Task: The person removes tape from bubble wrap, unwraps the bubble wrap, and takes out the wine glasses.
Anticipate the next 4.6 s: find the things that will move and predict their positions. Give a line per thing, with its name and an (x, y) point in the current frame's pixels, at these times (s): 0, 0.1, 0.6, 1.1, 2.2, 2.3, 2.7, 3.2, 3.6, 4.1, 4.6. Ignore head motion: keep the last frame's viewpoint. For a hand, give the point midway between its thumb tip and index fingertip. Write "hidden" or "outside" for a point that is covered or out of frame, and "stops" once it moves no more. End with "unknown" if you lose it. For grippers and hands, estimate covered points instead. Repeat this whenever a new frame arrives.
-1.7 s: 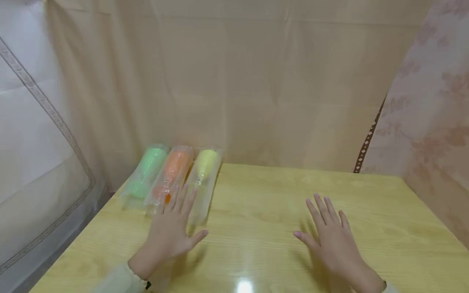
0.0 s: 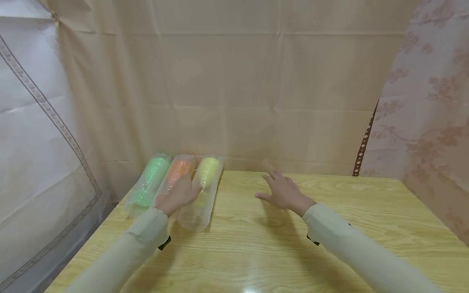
yellow plastic wine glass: (204, 178) (204, 178) (204, 178) (208, 180) (224, 189) (226, 189) (231, 192) (235, 196) (241, 198) (249, 202) (257, 207)
clear bubble wrap sheet: (203, 193) (203, 193) (203, 193) (206, 195) (224, 201) (226, 202) (231, 205) (236, 210) (241, 212) (248, 218) (258, 223)
left hand: (197, 176) (197, 176) (201, 182) (204, 186) (218, 196) (220, 197) (225, 200) (231, 204) (236, 207) (243, 211) (253, 216)
right hand: (260, 185) (257, 183) (242, 177) (232, 181) (232, 188) (233, 188) (238, 191) (244, 196) (250, 199) (258, 204) (267, 208)

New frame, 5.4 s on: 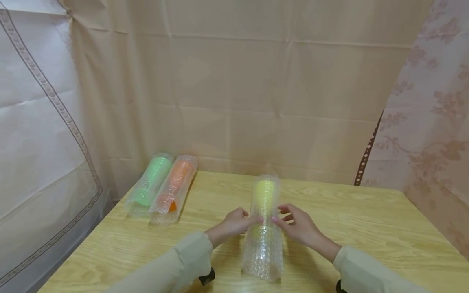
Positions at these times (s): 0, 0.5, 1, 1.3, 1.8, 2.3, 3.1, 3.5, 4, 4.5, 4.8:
clear bubble wrap sheet: (264, 228) (265, 228) (269, 229) (271, 229) stops
left hand: (256, 218) (259, 221) (263, 223) (265, 223) (267, 224) (268, 224) (268, 225) (267, 225) (267, 224) (271, 218) (272, 221)
right hand: (276, 214) (278, 211) (280, 214) (283, 216) (282, 219) (286, 216) (277, 189) (273, 191) (272, 190) (277, 189) (277, 188)

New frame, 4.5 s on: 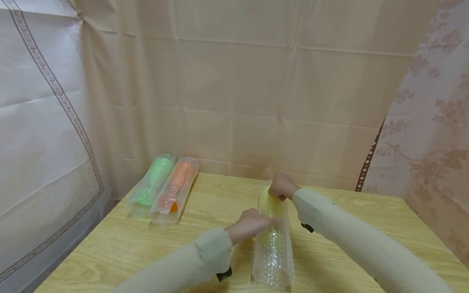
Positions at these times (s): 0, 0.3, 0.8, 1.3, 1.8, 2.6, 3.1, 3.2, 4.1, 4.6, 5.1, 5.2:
left hand: (271, 221) (272, 224) (268, 223) (267, 226) (268, 225) (267, 226) (265, 224) (266, 221) (263, 220) stops

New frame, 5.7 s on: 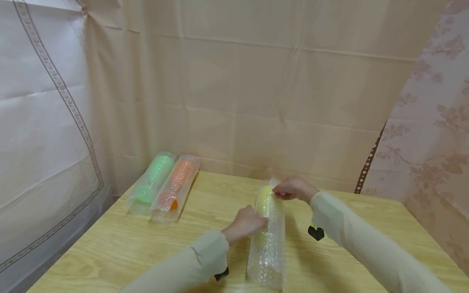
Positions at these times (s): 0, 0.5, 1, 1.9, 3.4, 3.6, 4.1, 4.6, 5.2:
yellow plastic wine glass: (269, 215) (270, 214) (276, 208) stops
clear bubble wrap sheet: (267, 233) (268, 232) (271, 234) (282, 234) stops
right hand: (273, 193) (274, 190) (282, 189) (313, 193) (301, 220) (297, 229) (291, 249) (289, 261) (291, 269)

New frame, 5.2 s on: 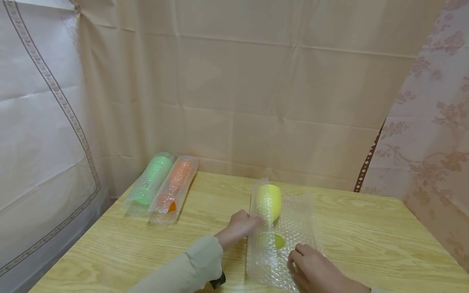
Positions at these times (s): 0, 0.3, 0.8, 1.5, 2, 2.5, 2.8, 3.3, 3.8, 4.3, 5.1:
clear bubble wrap sheet: (281, 235) (279, 235) (279, 235) (276, 234) (274, 234) stops
left hand: (258, 221) (255, 217) (261, 205) (274, 239) (258, 255) (244, 259) (239, 259) (236, 259) stops
right hand: (291, 270) (290, 269) (291, 271) (290, 271) (290, 270) (290, 270) (290, 270) (290, 270) (294, 275) (303, 270) (285, 214)

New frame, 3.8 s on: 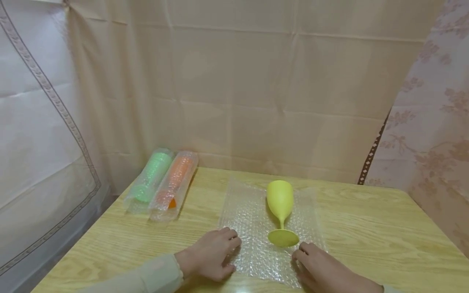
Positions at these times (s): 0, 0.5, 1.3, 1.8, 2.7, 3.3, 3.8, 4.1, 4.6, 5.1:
yellow plastic wine glass: (281, 209) (281, 209) (281, 209) (281, 209) (267, 210) (265, 208) (265, 207) (266, 205) (265, 204) (268, 209)
right hand: (296, 271) (305, 266) (286, 210) (279, 192) (275, 185) (268, 186) (269, 187) (267, 185) (266, 184) (273, 186)

